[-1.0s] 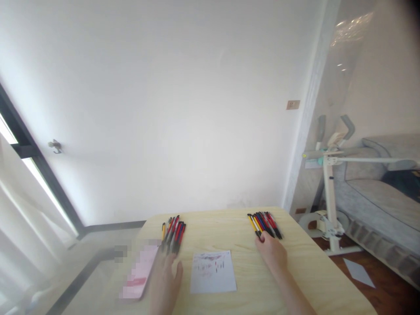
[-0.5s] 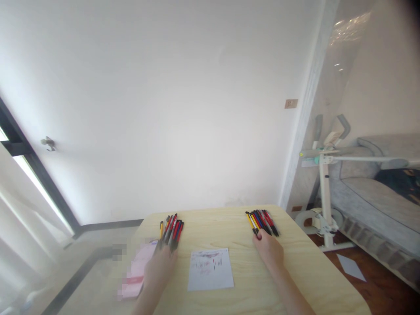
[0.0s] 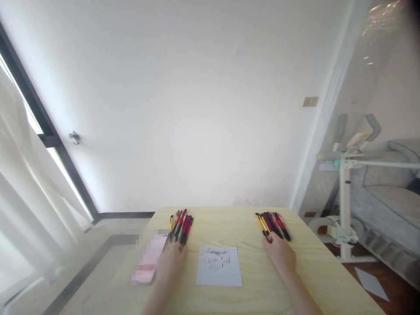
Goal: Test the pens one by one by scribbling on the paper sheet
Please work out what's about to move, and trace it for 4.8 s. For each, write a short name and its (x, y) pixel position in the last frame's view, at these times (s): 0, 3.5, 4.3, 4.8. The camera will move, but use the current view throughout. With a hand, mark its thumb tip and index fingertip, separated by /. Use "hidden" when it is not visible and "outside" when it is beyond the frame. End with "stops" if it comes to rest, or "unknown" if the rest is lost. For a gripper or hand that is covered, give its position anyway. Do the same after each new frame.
red pen with black grip: (188, 232) hidden (226, 240) (220, 250)
right hand: (265, 237)/(270, 246) (267, 235)/(268, 241) (228, 253)/(223, 255) (227, 263)/(224, 261)

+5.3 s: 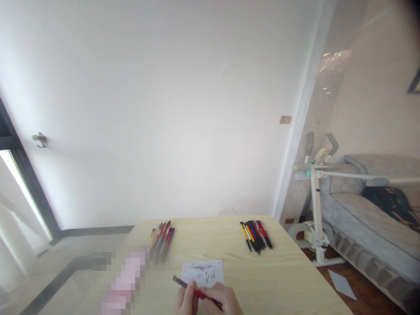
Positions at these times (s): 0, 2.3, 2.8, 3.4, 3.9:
right hand: (202, 304)/(194, 296) (214, 285)/(217, 304) (214, 288)/(218, 310) stops

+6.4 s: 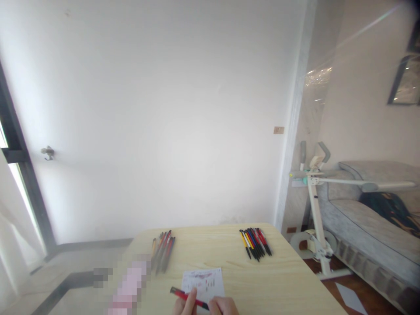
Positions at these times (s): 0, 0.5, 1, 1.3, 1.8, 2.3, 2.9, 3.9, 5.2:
red pen with black grip: hidden hidden (190, 297) (191, 298) (189, 299) (188, 296) (190, 302) (188, 307) (186, 304)

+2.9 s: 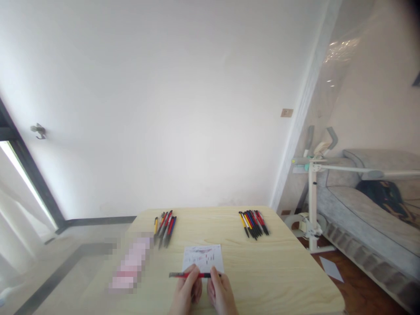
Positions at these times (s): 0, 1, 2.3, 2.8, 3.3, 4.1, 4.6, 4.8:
left hand: (198, 269)/(197, 287) (196, 267)/(193, 296) (196, 266)/(188, 294) (196, 266)/(184, 293) (193, 263)/(187, 296) (196, 267)/(196, 291) stops
right hand: (213, 268)/(212, 292) (207, 272)/(210, 296) (204, 284)/(204, 303) (199, 288)/(198, 293) (202, 283)/(202, 281) (210, 269)/(209, 290) stops

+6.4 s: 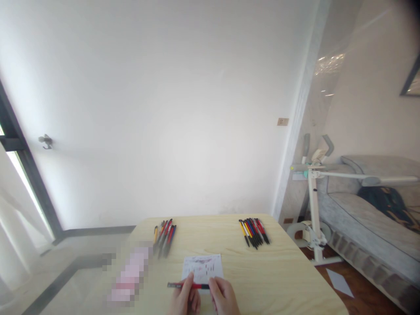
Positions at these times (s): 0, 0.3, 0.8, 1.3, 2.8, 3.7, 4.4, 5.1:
right hand: (210, 278)/(213, 299) (210, 278)/(213, 299) (210, 279)/(212, 301) (210, 279)/(212, 301) (207, 284)/(207, 293) (210, 279)/(210, 300) (209, 280)/(210, 300) (209, 282)/(209, 295)

